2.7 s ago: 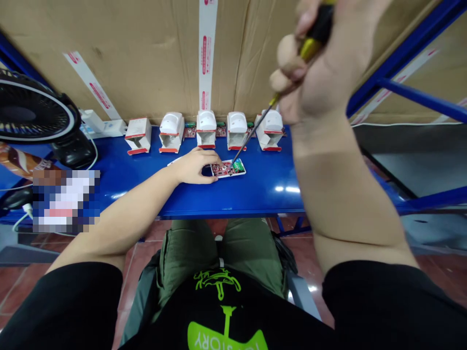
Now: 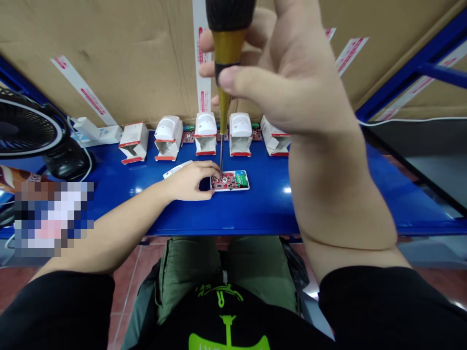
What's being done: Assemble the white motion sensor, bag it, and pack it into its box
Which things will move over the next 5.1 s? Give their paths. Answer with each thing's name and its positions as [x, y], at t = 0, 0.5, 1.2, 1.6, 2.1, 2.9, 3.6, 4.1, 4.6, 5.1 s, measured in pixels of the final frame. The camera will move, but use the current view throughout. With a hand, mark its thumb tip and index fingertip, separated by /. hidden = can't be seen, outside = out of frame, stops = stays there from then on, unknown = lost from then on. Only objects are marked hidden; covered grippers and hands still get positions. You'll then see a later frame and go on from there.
black and yellow screwdriver: hidden [223, 98] [220, 99] [282, 85] [249, 156] [289, 171] stops
sensor base with red circuit board: [230, 181] [230, 181] [230, 181] [230, 181] [230, 181] [229, 182] [221, 178] [218, 181] hidden hidden
white motion sensor casing: [177, 169] [177, 169] [177, 169] [177, 169] [186, 173] [201, 154] [213, 169] stops
left hand: [214, 190]/[220, 184] [214, 191]/[220, 184] [214, 191]/[221, 184] [213, 191]/[222, 176] [182, 186]/[188, 162] [199, 173]/[202, 145] [208, 184]/[216, 160] [208, 185]/[216, 163] [208, 185]/[217, 163] [209, 187]/[221, 162]

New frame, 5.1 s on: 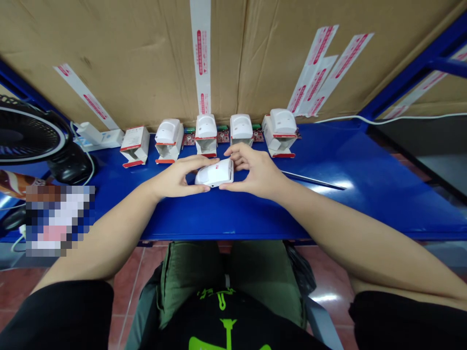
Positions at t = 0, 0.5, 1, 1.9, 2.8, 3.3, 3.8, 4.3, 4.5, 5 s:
black and yellow screwdriver: [289, 174] [289, 174] [289, 174] [289, 174] [289, 174] [289, 174] [289, 174] [289, 174] [289, 174] [263, 165]
white motion sensor casing: [215, 173] [208, 173] [186, 156] [205, 173] [206, 173] [208, 173] [207, 172] [207, 170] [207, 170] [204, 175]
left hand: [209, 191]/[220, 165] [206, 192]/[215, 158] [188, 167]/[201, 138] [210, 187]/[218, 163] [213, 187]/[221, 165] [213, 185]/[223, 163] [209, 180]/[222, 160] [210, 178]/[221, 157] [211, 178]/[221, 156] [211, 185]/[222, 167]
right hand: [218, 190]/[223, 159] [215, 190]/[217, 158] [215, 175]/[212, 181] [222, 170]/[220, 171] [221, 170]/[222, 172] [222, 170]/[225, 172] [220, 171]/[224, 169] [223, 165]/[217, 168] [222, 164]/[220, 170] [256, 165]/[260, 162]

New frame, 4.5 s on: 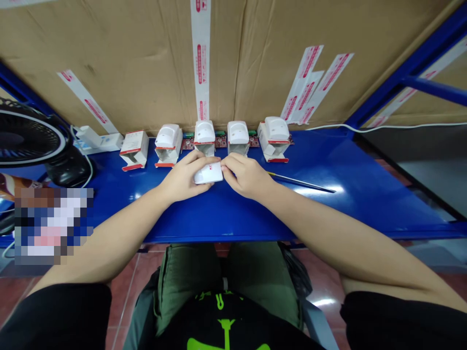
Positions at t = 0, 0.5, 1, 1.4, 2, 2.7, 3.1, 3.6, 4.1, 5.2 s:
black and yellow screwdriver: [277, 176] [259, 170] [318, 192] [335, 193] [281, 206] [279, 205] [279, 202] [281, 191] [279, 194] [276, 193]
white motion sensor casing: [207, 173] [206, 178] [202, 182] [201, 182] [201, 187] stops
left hand: [210, 181]/[220, 161] [210, 188]/[220, 171] [205, 190]/[218, 177] [205, 197]/[217, 174] [208, 201]/[216, 189] stops
right hand: [220, 168]/[218, 173] [253, 169]/[256, 166] [304, 192]/[300, 190] [318, 205]/[327, 194] [285, 209]/[290, 212] [281, 208]/[286, 211] [280, 201]/[287, 208] [282, 191]/[282, 197] [277, 195]/[287, 202] [276, 194]/[285, 202]

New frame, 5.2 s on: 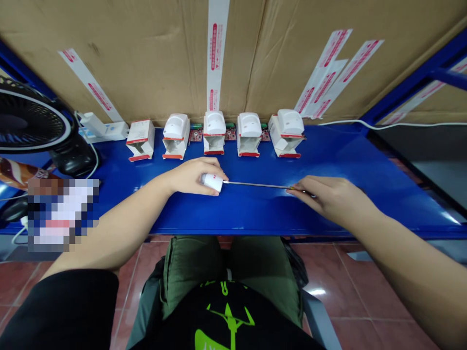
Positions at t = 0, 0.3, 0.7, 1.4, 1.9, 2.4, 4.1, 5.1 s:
black and yellow screwdriver: [292, 188] [292, 191] [292, 192] [289, 181] [291, 179] [292, 179] [292, 177] [316, 171]
left hand: [218, 195]/[227, 184] [217, 196]/[227, 183] [216, 195]/[229, 178] [148, 143]/[139, 129] [134, 150]/[130, 138] [148, 157]/[142, 156] unknown
right hand: [289, 189]/[297, 197] [283, 190]/[296, 200] [276, 197]/[295, 199] [283, 182]/[290, 185] [282, 180]/[287, 182] [283, 180]/[285, 182] [284, 180]/[286, 180] [235, 174]/[234, 147]

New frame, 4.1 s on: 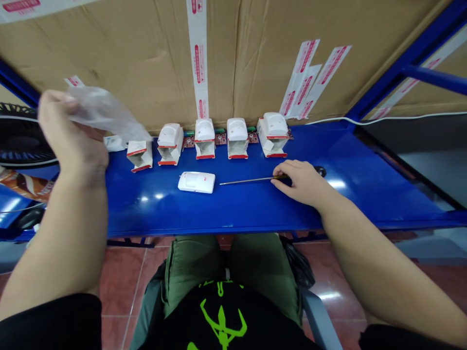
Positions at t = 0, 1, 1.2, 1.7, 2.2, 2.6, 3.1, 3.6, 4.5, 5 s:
black and yellow screwdriver: [277, 177] [290, 170] stops
clear plastic bag: hidden [222, 162] [222, 153] [224, 153] [229, 153] [229, 154] [225, 150] [218, 150] [222, 158] [233, 162]
right hand: [271, 180]/[274, 180] [221, 177]/[220, 152] [225, 169]/[225, 145] [225, 169]/[224, 143] [229, 167]/[230, 142] [230, 164]/[230, 139] [231, 165]/[230, 150] [228, 158]/[232, 153] [215, 179]/[214, 141] [229, 180]/[226, 149]

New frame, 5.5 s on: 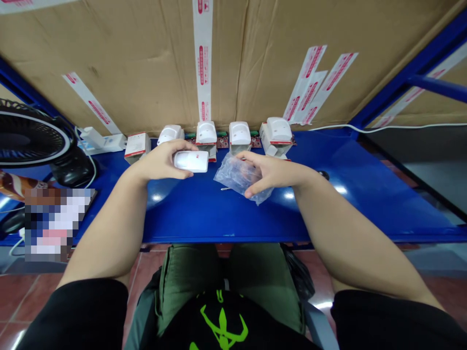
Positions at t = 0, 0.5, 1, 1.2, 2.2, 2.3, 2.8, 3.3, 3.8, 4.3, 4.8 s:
white motion sensor casing: [191, 161] [205, 170] [220, 181] [220, 166] [224, 135] [224, 135] [222, 136] [222, 140] [218, 144] [218, 152] [219, 172]
clear plastic bag: [241, 177] [240, 183] [243, 202] [237, 195] [220, 167] [219, 166] [215, 166] [215, 163] [216, 157] [217, 159] [219, 168]
left hand: [192, 176]/[198, 154] [205, 185]/[212, 161] [222, 198]/[221, 166] [219, 185]/[208, 141] [215, 146]/[221, 143] [210, 142]/[219, 142] [209, 141]/[202, 149] [209, 141]/[203, 148] [205, 139]/[199, 148] [204, 139]/[200, 147] [212, 146]/[206, 140]
right hand: [240, 198]/[227, 166] [230, 198]/[222, 171] [217, 193]/[222, 187] [220, 176]/[214, 170] [237, 144]/[239, 151] [236, 144]/[238, 151] [232, 146]/[237, 153] [227, 149]/[235, 154] [231, 150]/[235, 155] [231, 147]/[240, 154] [230, 146]/[239, 154]

